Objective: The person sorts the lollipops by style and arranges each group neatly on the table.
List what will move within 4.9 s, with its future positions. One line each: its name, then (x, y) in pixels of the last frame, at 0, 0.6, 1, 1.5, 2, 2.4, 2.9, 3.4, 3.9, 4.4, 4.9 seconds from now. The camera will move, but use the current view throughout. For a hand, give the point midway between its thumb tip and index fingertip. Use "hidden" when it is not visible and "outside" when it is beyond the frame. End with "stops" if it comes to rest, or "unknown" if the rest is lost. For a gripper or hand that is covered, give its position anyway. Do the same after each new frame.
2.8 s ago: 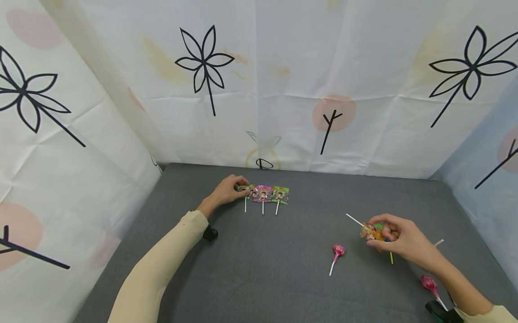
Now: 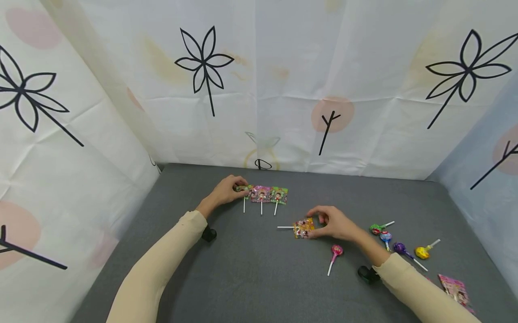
orange flat-packet lollipop: (303, 228) (303, 228) (304, 229) (306, 228) (307, 225) (308, 221) (309, 215) (309, 211) (303, 207) (302, 201) (298, 198)
right hand: (307, 227) (306, 229) (309, 232) (311, 229) (313, 221) (315, 219) (315, 210) (312, 204) (306, 198) (305, 193) (301, 191)

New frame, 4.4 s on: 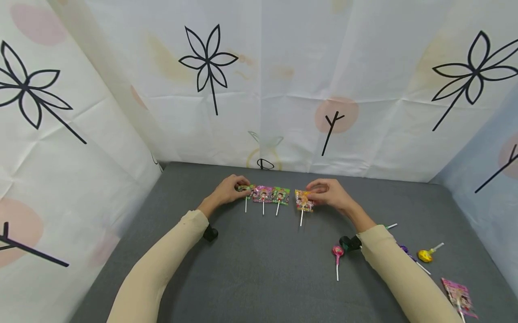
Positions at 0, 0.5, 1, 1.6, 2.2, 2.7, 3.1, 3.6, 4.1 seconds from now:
right hand: (307, 194) (304, 191) (302, 193) (299, 196) (302, 195) (317, 188) (324, 196) (345, 199) (380, 208)

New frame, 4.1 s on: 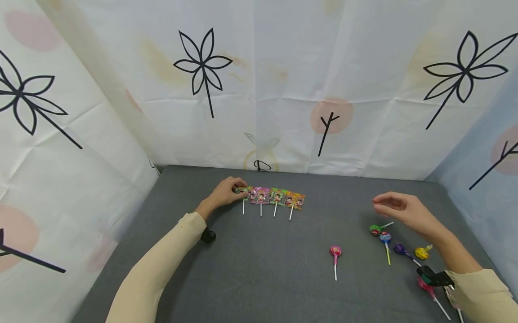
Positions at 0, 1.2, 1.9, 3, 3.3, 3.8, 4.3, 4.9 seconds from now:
small pink round lollipop: (335, 253) (335, 253) (335, 253) (338, 248) (336, 245) (324, 241) (316, 239) (290, 237)
right hand: (376, 206) (368, 233) (340, 249) (335, 250) (333, 246) (321, 242) (313, 240) (286, 238)

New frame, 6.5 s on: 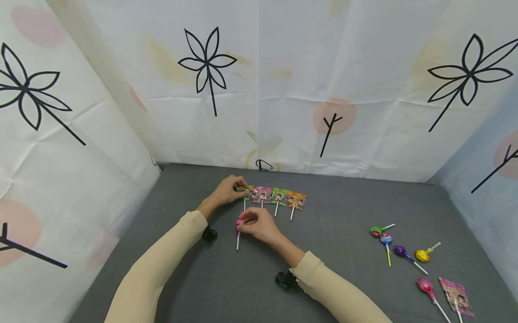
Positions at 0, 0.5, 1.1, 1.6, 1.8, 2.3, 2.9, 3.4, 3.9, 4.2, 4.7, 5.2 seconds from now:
pink flat-packet lollipop: (456, 296) (456, 296) (456, 296) (456, 296) (456, 296) (456, 296) (456, 296) (456, 296) (457, 293) (457, 293) (463, 295) (460, 276)
right hand: (236, 224) (235, 222) (240, 225) (278, 223) (306, 223) (360, 228) (419, 246) (448, 270) (447, 288) (448, 290) (453, 289) unknown

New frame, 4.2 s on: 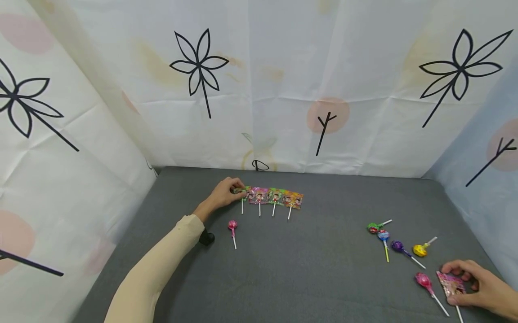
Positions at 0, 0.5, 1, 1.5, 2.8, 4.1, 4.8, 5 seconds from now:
pink flat-packet lollipop: (453, 288) (459, 290) (456, 270) (453, 252) (360, 205) (314, 202) stops

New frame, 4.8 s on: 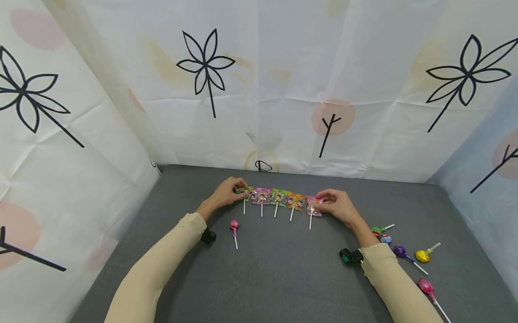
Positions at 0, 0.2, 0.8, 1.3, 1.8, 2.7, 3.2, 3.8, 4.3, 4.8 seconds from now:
green and red round lollipop: (377, 231) (377, 231) (377, 231) (377, 231) (377, 231) (377, 231) (378, 231) (378, 224) (370, 216) (350, 214)
right hand: (315, 203) (315, 203) (322, 198) (356, 197) (373, 216) (377, 229) (375, 233) (376, 228) (369, 220) (349, 219)

